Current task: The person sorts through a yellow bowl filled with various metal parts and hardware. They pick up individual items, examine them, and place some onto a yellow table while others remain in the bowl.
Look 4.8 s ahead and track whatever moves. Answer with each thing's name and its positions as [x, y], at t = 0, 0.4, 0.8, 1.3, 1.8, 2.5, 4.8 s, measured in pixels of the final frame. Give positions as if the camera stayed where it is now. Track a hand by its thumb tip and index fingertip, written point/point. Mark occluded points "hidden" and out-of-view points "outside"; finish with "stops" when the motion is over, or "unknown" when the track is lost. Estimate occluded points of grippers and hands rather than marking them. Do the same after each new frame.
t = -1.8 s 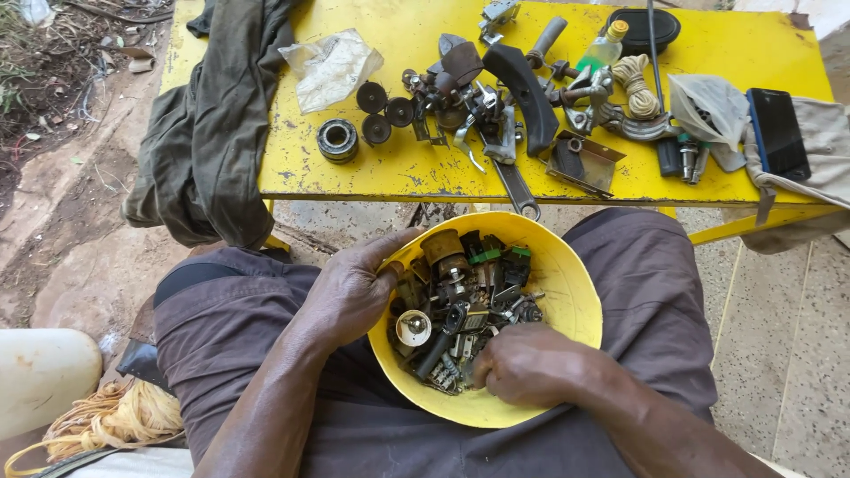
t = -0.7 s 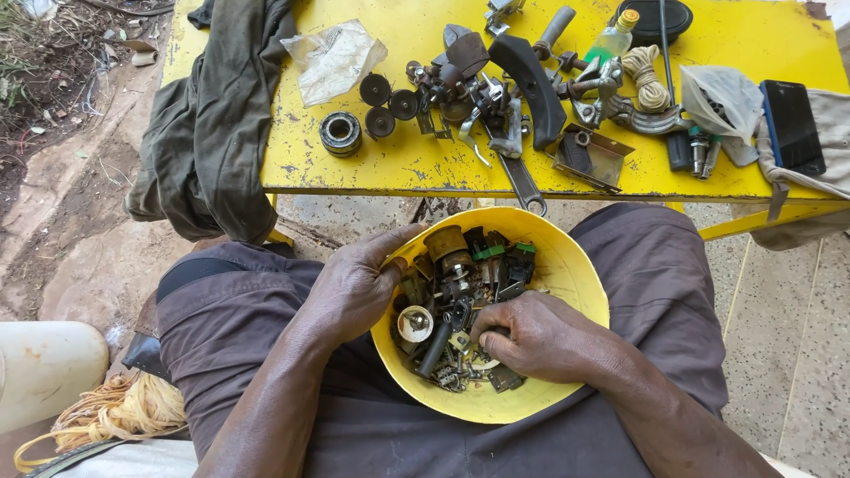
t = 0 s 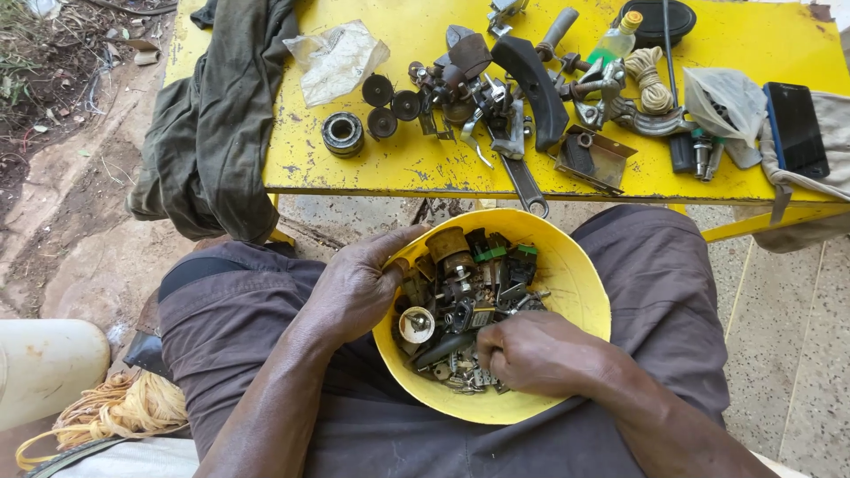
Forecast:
left hand: [399, 266]/[426, 226] [399, 267]/[425, 225] [400, 264]/[426, 223] [400, 263]/[427, 223] [403, 259]/[425, 219] [402, 258]/[423, 219] [410, 252]/[420, 214]
right hand: [502, 356]/[491, 372] [487, 368]/[473, 375] [490, 378]/[445, 351] [477, 373]/[437, 318] [497, 353]/[471, 325] [498, 309]/[484, 318] [475, 350]/[479, 349]

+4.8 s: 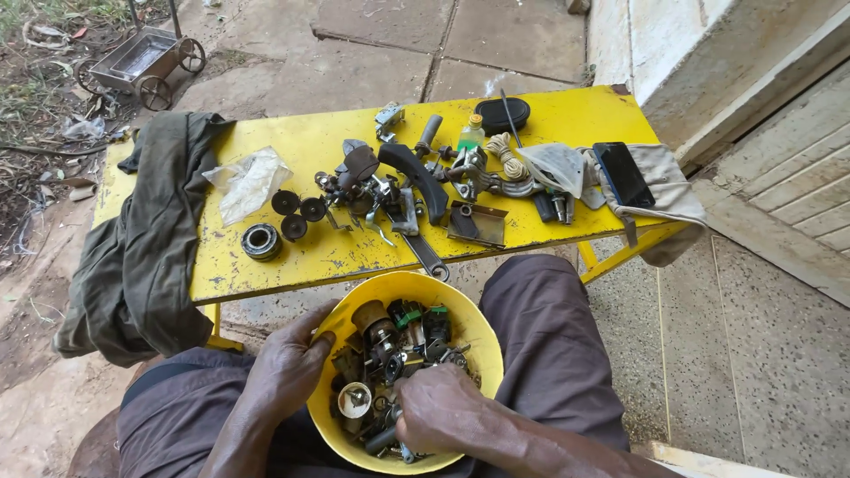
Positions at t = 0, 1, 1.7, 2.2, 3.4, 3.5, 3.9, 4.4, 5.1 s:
left hand: [330, 334]/[337, 298] [384, 360]/[373, 360] [388, 362]/[370, 368] [389, 359]/[367, 371] [335, 329]/[310, 302] [332, 330]/[330, 343] [321, 322]/[325, 303] [338, 303]/[346, 294] [334, 300]/[340, 296]
right hand: [408, 413]/[415, 412] [393, 352]/[394, 348] [397, 340]/[407, 368] [390, 345]/[397, 371] [377, 403]/[409, 409] [372, 408]/[400, 412] [386, 379]/[414, 386] [416, 355]/[410, 336] [420, 383]/[394, 389]

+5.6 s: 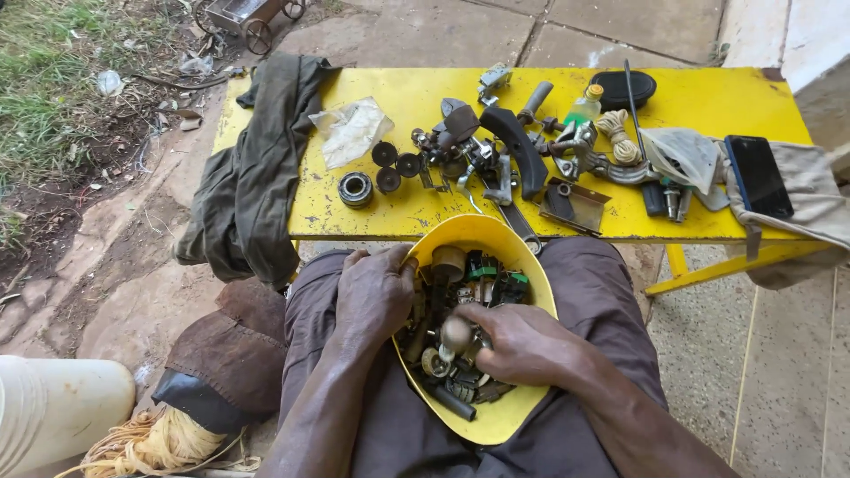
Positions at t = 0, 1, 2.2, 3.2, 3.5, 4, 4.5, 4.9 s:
round white and brass part: [436, 361] [436, 361] [436, 361] hidden hidden [457, 326] [471, 315] [472, 323]
rounded metal knob: [456, 332] [491, 302] [492, 284] hidden hidden hidden hidden hidden
left hand: [414, 261]/[421, 257] [413, 259]/[415, 251] [449, 294]/[453, 286] [449, 362]/[454, 334] [439, 364]/[451, 333] [446, 318]/[462, 312] [456, 307]/[462, 306] [456, 305]/[456, 313]
right hand: [490, 354]/[456, 320] [479, 309]/[466, 287] [501, 266]/[488, 256] [476, 294]/[469, 278] [477, 328]/[461, 315] [469, 323]/[469, 322] [473, 318]/[459, 316] [476, 312]/[464, 325]

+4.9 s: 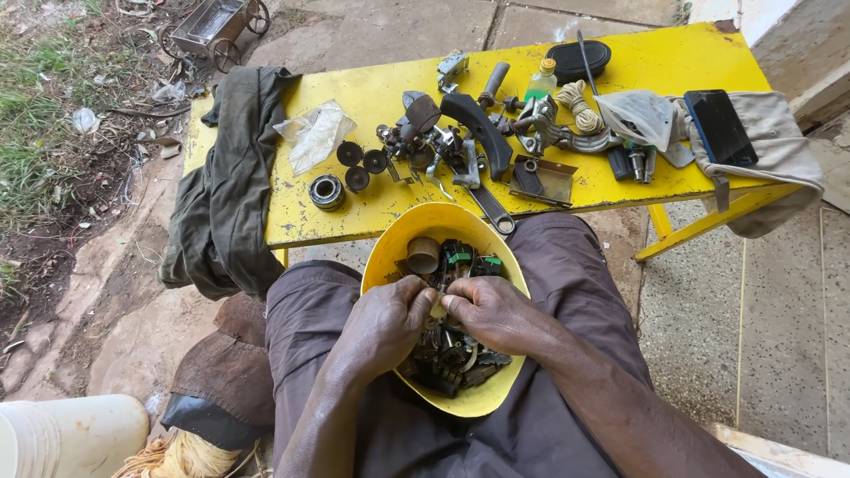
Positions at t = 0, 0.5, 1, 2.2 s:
round white and brass part: [437, 305] [440, 295] [445, 272] [442, 282]
left hand: [430, 292]/[432, 300] [435, 309]/[436, 284] [432, 328]/[432, 332] [432, 291]/[434, 261]
right hand: [449, 296]/[441, 310] [456, 291]/[441, 291] [456, 270]/[444, 265] [453, 276]/[443, 261]

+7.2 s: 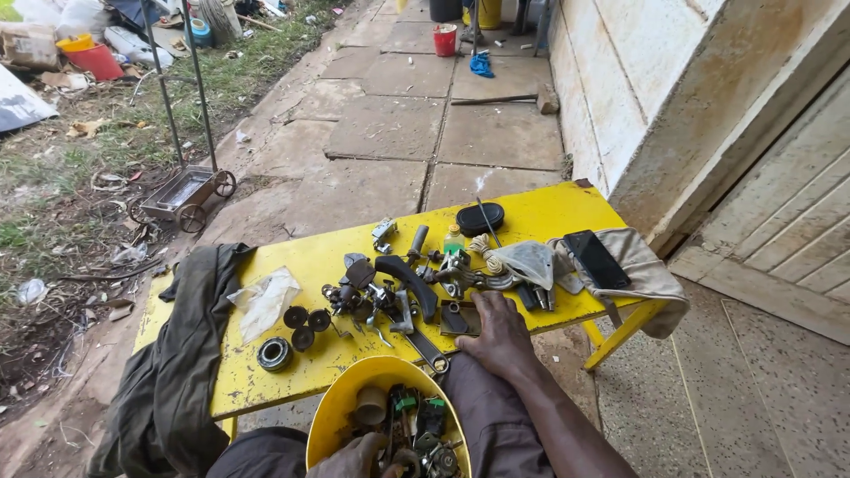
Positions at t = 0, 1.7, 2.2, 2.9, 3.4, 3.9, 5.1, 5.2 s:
chrome metal lever: [376, 327] [376, 327] [376, 327] [376, 327] [376, 327] [383, 289] [356, 417] [357, 425]
left hand: [406, 463]/[390, 443] [409, 451]/[390, 443] [401, 460]/[389, 443] [400, 461]/[388, 447] [400, 463]/[393, 445] [399, 453]/[395, 437] [263, 428]/[306, 401] [264, 428]/[309, 401]
right hand: [457, 339]/[474, 291] [472, 292]/[472, 285] [417, 331]/[412, 323] [424, 326]/[418, 320] [374, 315]/[384, 272] [379, 293]/[390, 271] [362, 402]/[359, 393] [355, 421]/[357, 409]

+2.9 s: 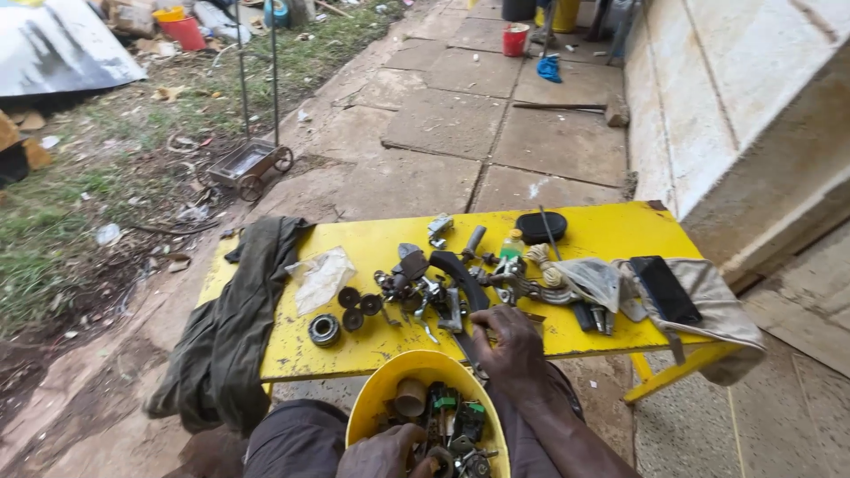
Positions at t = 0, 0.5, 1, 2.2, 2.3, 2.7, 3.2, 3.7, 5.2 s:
yellow plastic bowl: [428, 428] [428, 428] [428, 428] [428, 428] [428, 428] [428, 428] [428, 428] [434, 449] [432, 452]
chrome metal lever: [424, 319] [424, 319] [441, 283] [403, 406] [401, 414] [390, 448] hidden hidden hidden
dark three-cylinder metal part: [357, 307] [357, 307] [357, 307] [357, 307] [357, 307] [357, 307] [357, 307] [377, 308] [361, 336]
left hand: [438, 457]/[425, 440] [439, 460]/[432, 440] [440, 449]/[437, 433] [316, 400]/[357, 380] [317, 400]/[359, 382] [326, 399]/[362, 383] [377, 404]/[388, 388] [378, 329]/[364, 287] [385, 340]/[352, 308]
right hand: [478, 327]/[472, 320] [428, 308]/[442, 266] [437, 286]/[449, 266] [412, 393]/[407, 382] [402, 409]/[402, 397] [417, 400]/[400, 398] [407, 443]/[401, 430] [396, 407]/[397, 399] [429, 358]/[419, 360]

